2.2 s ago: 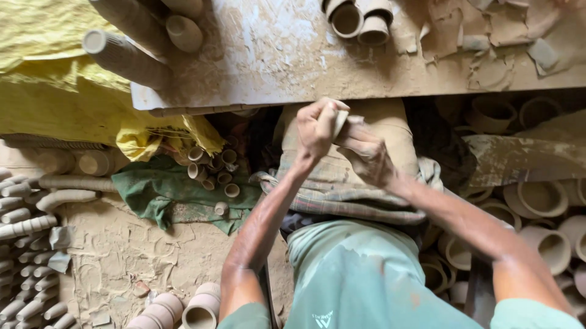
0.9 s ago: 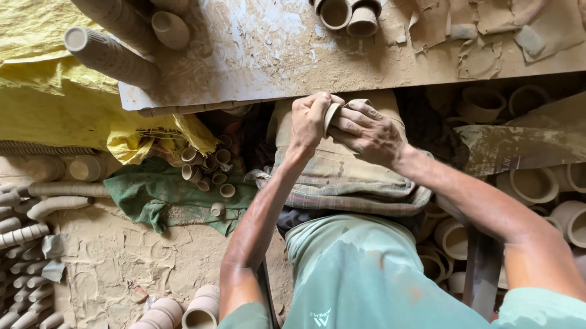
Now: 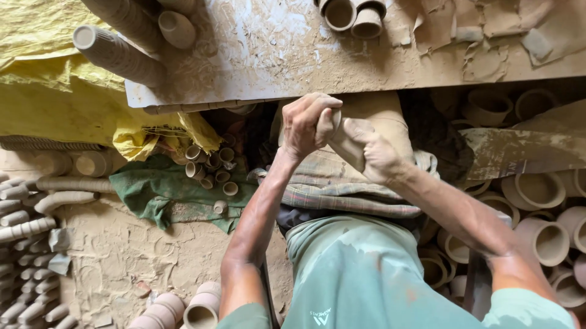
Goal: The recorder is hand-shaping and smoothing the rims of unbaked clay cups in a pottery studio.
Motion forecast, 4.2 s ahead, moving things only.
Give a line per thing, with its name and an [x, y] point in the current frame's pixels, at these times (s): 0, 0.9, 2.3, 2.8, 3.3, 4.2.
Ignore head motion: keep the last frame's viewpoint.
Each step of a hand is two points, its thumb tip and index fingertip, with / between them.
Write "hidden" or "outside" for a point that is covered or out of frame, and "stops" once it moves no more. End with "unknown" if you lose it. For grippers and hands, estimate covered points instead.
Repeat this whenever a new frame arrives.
small ribbed clay cup: [333, 120] [334, 117] [312, 112] [319, 113] [333, 110] [358, 105]
dusty sandpaper sheet: [348, 146] [345, 130] [328, 129] [339, 104] [342, 132] [368, 141]
left hand: [327, 109]/[335, 104] [328, 101]/[341, 106] [304, 97]/[313, 94] [312, 92]/[324, 99] [331, 99]/[338, 96] [351, 96]/[360, 92]
right hand: [342, 126]/[320, 126] [328, 144]/[325, 139] [317, 134]/[307, 133] [318, 130]/[314, 124] [331, 134]/[327, 128] [340, 134]/[334, 125]

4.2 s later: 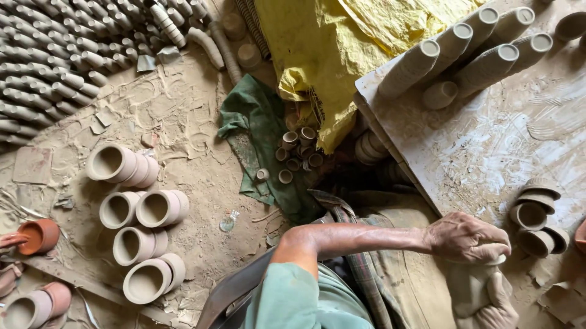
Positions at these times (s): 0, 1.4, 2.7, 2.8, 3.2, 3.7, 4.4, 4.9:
small ribbed clay cup: [490, 259] [467, 227] [466, 221] [468, 223] [472, 232] [493, 229] [492, 232] [502, 227]
dusty sandpaper sheet: [471, 287] [513, 248] [531, 260] [524, 254] [467, 264] [468, 258] [470, 265] [482, 263]
left hand: [499, 250]/[499, 253] [481, 207]/[486, 230] [480, 199]/[486, 219] [481, 201]/[487, 221] [481, 220]/[484, 227] [501, 221]/[504, 229] [501, 217]/[485, 223] [510, 217]/[511, 233]
right hand: [457, 258]/[457, 247] [471, 244]/[478, 230] [487, 253]/[498, 239] [480, 249]/[489, 235] [456, 241]/[463, 236] [446, 261]/[458, 253] [480, 243]/[459, 234] unknown

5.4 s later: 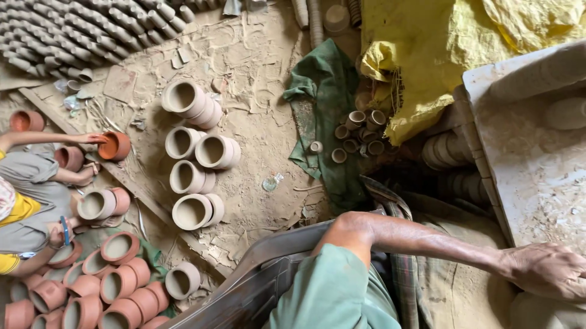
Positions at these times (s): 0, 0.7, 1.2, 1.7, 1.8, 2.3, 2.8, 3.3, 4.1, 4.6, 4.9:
small ribbed clay cup: [570, 289] [575, 299] [569, 266] [578, 288] [585, 297] [565, 292] [563, 273] [566, 279] [577, 314] [548, 287] [565, 295]
dusty sandpaper sheet: [540, 313] [523, 318] outside [584, 307] [554, 293] [542, 294] [515, 293] outside [519, 318] [561, 305] [530, 298]
left hand: outside [585, 293]/outside [574, 232]/[576, 261] [581, 269]/[572, 280] outside/[579, 280] [573, 276]/[557, 285] [566, 254]/[560, 265] [573, 251]/[568, 274] [584, 297]/[570, 293] [562, 272]/[548, 284] [568, 278]/[559, 280]
right hand: [524, 323]/[525, 309] [566, 315]/[559, 288] [555, 320]/[580, 310] [525, 279]/[545, 274] [514, 279]/[529, 275] [508, 287]/[515, 277] [544, 310]/[535, 287] [531, 292]/[549, 282] [507, 295]/[503, 283] [506, 281]/[519, 273] [506, 282]/[511, 273]

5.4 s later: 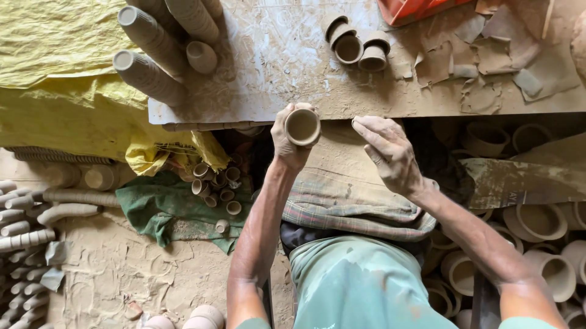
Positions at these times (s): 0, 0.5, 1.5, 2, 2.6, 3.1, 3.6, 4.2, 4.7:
small ribbed clay cup: [302, 126] [325, 133] [337, 133] [297, 99] [205, 55] [221, 47] stops
dusty sandpaper sheet: [361, 124] [346, 124] [349, 127] [393, 157] [402, 195] [395, 194] [396, 193] [394, 172] [402, 160]
small ribbed clay cup: [348, 48] [348, 48] [348, 48] [348, 48] [348, 48] [348, 48] [344, 71] [379, 122] [385, 143]
left hand: [291, 103]/[310, 108] [313, 115]/[331, 119] [327, 117]/[338, 118] [298, 91]/[286, 90] [189, 44]/[180, 40] [261, 44]/[259, 35] [328, 71]/[333, 78] [341, 119]/[349, 131] [355, 134]/[370, 140]
right hand: [365, 143]/[357, 121] [331, 153]/[321, 141] [333, 156]/[328, 151] [384, 144]/[368, 137] [415, 180]/[395, 176] [406, 182]/[387, 176] [414, 183]/[393, 175] [419, 160]/[394, 148] [432, 150]/[399, 131]

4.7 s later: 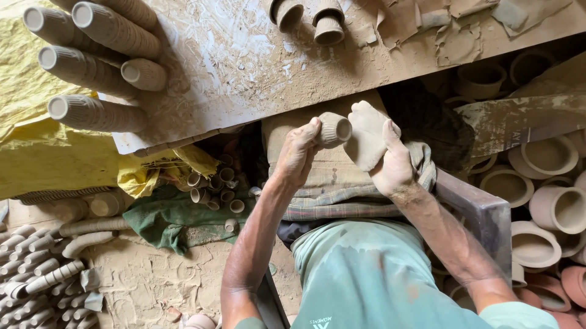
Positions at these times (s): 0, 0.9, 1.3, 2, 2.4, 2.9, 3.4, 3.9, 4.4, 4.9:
dusty sandpaper sheet: [367, 137] [355, 125] [333, 118] [354, 103] [329, 100] [336, 96] [325, 119] [340, 107] [324, 114] [341, 101]
small ribbed clay cup: [333, 130] [331, 114] [305, 102] [311, 109] [313, 106] [317, 111] [308, 105] [311, 114] [305, 108] [317, 109]
left hand: [314, 121]/[333, 122] [330, 128]/[338, 115] [308, 116]/[307, 99] [308, 116]/[316, 102] [322, 122]/[324, 105] [322, 121]/[324, 105] [315, 117]/[321, 106] [332, 121]/[322, 102] [305, 114]/[313, 102] [322, 121]/[320, 101]
right hand: [392, 120]/[359, 106] [356, 143]/[354, 116] [317, 144]/[316, 110] [356, 100]/[340, 95] [327, 107]/[320, 76] [335, 95]/[320, 80] [326, 121]/[318, 96] [352, 84]/[320, 80] [314, 133]/[315, 94] [352, 89]/[331, 73]

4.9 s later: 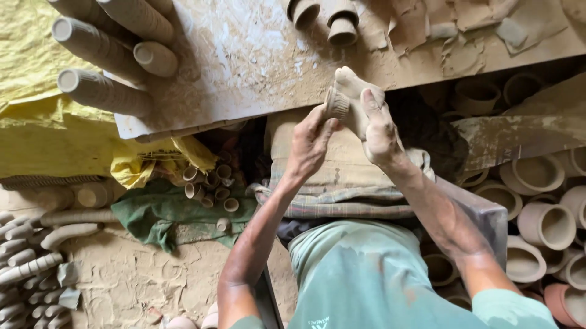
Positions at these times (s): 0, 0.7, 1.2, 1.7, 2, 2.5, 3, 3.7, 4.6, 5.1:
dusty sandpaper sheet: [355, 101] [334, 100] [328, 105] [341, 108] [335, 99] [336, 86] [338, 104] [338, 91] [357, 99] [354, 102]
small ribbed clay cup: [337, 104] [317, 94] [310, 91] [320, 89] [312, 91] [321, 91] [318, 91] [322, 90] [323, 101] [326, 100]
left hand: [335, 119]/[334, 100] [321, 112]/[327, 102] [312, 103]/[316, 92] [316, 103]/[326, 89] [314, 106]/[317, 91] [321, 110]/[319, 96] [321, 109]/[325, 94] [324, 109]/[323, 93] [301, 102]/[316, 93] [318, 112]/[323, 96]
right hand: [369, 90]/[348, 73] [325, 118]/[328, 78] [317, 120]/[318, 88] [335, 123]/[336, 81] [331, 111]/[328, 75] [331, 98]/[327, 71] [332, 118]/[337, 77] [334, 106]/[335, 66] [380, 75]/[348, 68] [374, 84]/[343, 74]

